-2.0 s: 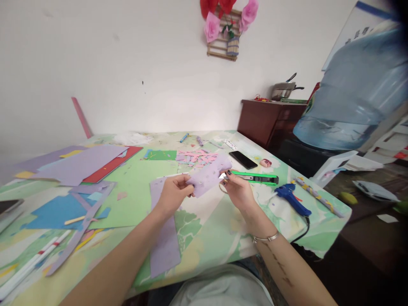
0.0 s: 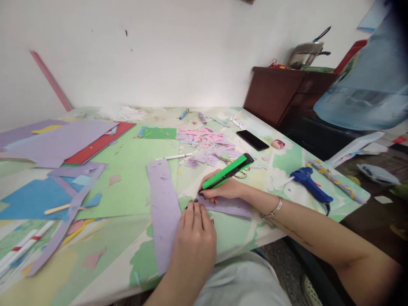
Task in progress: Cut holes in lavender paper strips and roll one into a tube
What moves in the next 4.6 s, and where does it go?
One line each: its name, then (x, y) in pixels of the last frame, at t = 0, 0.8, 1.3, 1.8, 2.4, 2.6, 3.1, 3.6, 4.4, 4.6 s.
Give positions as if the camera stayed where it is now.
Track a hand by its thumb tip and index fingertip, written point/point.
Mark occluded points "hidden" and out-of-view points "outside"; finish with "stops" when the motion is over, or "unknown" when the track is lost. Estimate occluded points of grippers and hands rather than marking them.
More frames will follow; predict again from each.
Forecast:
lavender paper strip with a row of holes: (223, 207) (223, 206) (224, 207) (205, 198) (203, 196) (202, 195) (206, 174) stops
left hand: (209, 222)/(205, 207) (209, 227)/(206, 206) (208, 225)/(210, 210) (208, 229)/(213, 229) (207, 223)/(209, 210) (206, 223)/(208, 210) (213, 231)/(220, 211) (211, 227)/(206, 204) stops

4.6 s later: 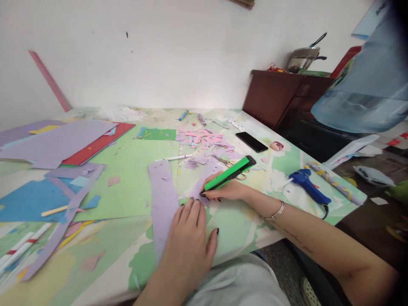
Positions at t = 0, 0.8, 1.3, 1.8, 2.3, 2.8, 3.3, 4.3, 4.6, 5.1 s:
lavender paper strip with a row of holes: (205, 177) (205, 177) (205, 176) (206, 175) (206, 176) (206, 176) (201, 177) (201, 177) (199, 177) (192, 179)
left hand: (212, 230)/(207, 206) (212, 229)/(206, 205) (212, 229)/(206, 206) (212, 229)/(206, 205) (212, 229)/(206, 204) (208, 227)/(199, 200) (205, 222)/(200, 202) (207, 225)/(204, 203) (208, 229)/(208, 208) (221, 250)/(220, 216)

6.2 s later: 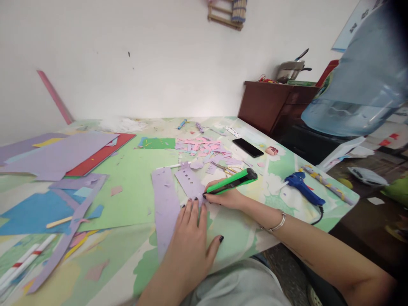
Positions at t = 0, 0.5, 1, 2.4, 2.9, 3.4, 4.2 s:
lavender paper strip with a row of holes: (191, 184) (191, 189) (197, 193) (199, 193) (199, 193) (199, 194) (200, 210)
green utility knife: (231, 181) (229, 177) (235, 171) (246, 182) (247, 184) (246, 182) (246, 179)
long lavender paper strip: (167, 217) (167, 217) (167, 217) (167, 217) (167, 217) (156, 178) (157, 188)
left hand: (218, 236)/(206, 206) (223, 248)/(222, 217) (218, 240)/(220, 216) (231, 242)/(221, 205) (233, 242)/(221, 203) (192, 191)/(189, 178) (203, 200)/(203, 191)
right hand: (206, 197)/(208, 199) (207, 196)/(207, 196) (220, 197)/(217, 196) (221, 197)/(225, 199) (221, 195)/(227, 199) (221, 196)/(226, 198) (223, 198)/(222, 197)

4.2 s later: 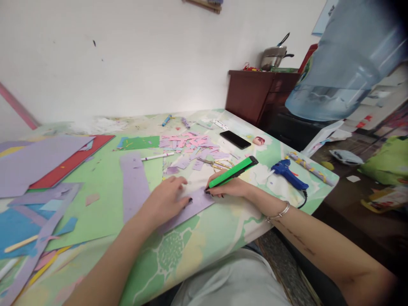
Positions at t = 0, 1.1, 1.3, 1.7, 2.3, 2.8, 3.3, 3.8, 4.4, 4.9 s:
lavender paper strip with a row of holes: (187, 209) (186, 214) (186, 214) (186, 214) (187, 213) (191, 222) (191, 221) (198, 225) (198, 225) (219, 224)
left hand: (189, 199)/(189, 189) (202, 204)/(205, 196) (202, 204)/(205, 196) (201, 204)/(205, 197) (202, 203)/(204, 196) (196, 197)/(201, 197) (196, 196)/(203, 197) (198, 200)/(205, 199) (200, 199)/(206, 199) (200, 195)/(201, 194)

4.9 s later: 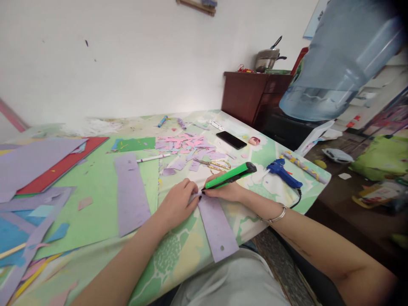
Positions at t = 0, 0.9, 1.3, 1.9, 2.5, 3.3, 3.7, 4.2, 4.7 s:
lavender paper strip with a row of holes: (216, 224) (225, 215) (225, 216) (226, 216) (227, 215) (176, 151) (170, 150) (176, 150) (181, 146)
green utility knife: (229, 176) (230, 174) (228, 171) (229, 172) (230, 174) (213, 144) (192, 166) (187, 182) (187, 182)
left hand: (197, 196)/(198, 195) (202, 202)/(196, 199) (206, 207)/(204, 205) (207, 207)/(202, 207) (207, 205)/(200, 207) (173, 174)/(169, 177) (176, 176)/(170, 173) (179, 176)/(172, 173) (174, 176)/(174, 167)
right hand: (206, 193)/(208, 194) (206, 193)/(210, 194) (207, 192)/(211, 195) (209, 192)/(211, 193) (209, 193)/(214, 194) (203, 165)/(208, 166) (189, 170)/(204, 179) (185, 175)/(190, 184) (190, 169)/(193, 179)

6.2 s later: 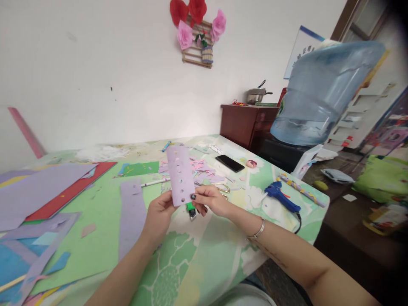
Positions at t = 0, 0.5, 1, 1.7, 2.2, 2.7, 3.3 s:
lavender paper strip with a row of holes: (181, 175) (190, 168) (181, 175) (180, 177) (175, 176) (174, 172) (199, 193)
green utility knife: (191, 208) (191, 208) (191, 208) (191, 208) (189, 199) (188, 198) (184, 189)
left hand: (186, 201)/(185, 197) (173, 202)/(178, 197) (186, 201)/(185, 192) (186, 201)/(185, 196) (177, 194)/(176, 195) (169, 190)/(168, 193) (179, 202)/(182, 204)
right hand: (193, 195)/(196, 204) (195, 189)/(198, 198) (192, 198)/(196, 206) (192, 201)/(193, 209) (197, 198)/(192, 194) (191, 203)/(188, 199) (207, 175)/(202, 182)

